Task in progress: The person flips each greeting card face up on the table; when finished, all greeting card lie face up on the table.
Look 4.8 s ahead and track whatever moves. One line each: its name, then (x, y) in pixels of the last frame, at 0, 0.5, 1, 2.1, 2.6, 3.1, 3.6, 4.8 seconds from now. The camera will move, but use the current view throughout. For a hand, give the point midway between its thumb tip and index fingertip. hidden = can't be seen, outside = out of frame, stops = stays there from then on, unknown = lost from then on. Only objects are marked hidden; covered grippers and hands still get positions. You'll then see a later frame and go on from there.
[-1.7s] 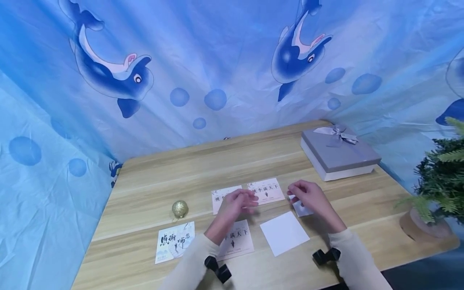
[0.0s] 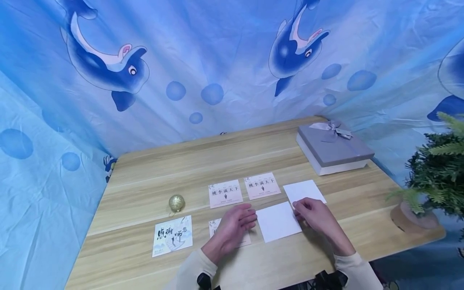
white and pale blue greeting card with black calligraphy: (278, 222) (275, 216) (276, 210) (274, 200) (276, 204) (276, 208) (277, 214) (277, 218)

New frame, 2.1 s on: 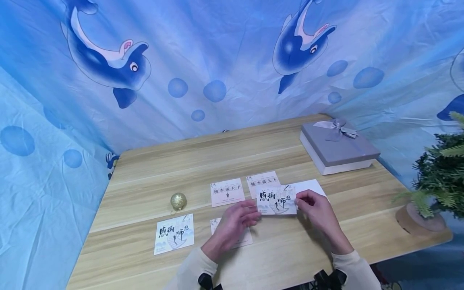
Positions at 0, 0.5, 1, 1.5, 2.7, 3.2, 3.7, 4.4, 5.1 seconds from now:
white and pale blue greeting card with black calligraphy: (276, 200) (278, 204) (278, 208) (280, 214) (279, 217) stops
left hand: (250, 209) (253, 212) (254, 215) (253, 216) (250, 213) (251, 214) (250, 214) (249, 210) (261, 177)
right hand: (293, 201) (294, 201) (293, 201) (295, 208) (295, 213) (294, 214) (293, 215) (296, 213) (305, 190)

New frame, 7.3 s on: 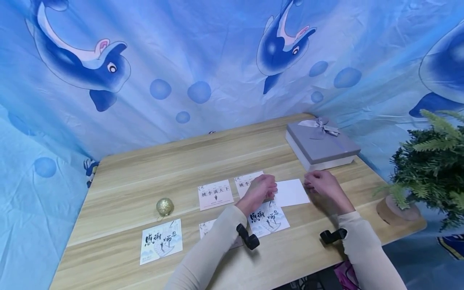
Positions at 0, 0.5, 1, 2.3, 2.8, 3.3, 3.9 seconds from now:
pink greeting card with white back: (290, 193) (290, 193) (293, 192) (294, 184) (295, 181) (294, 181) (296, 186)

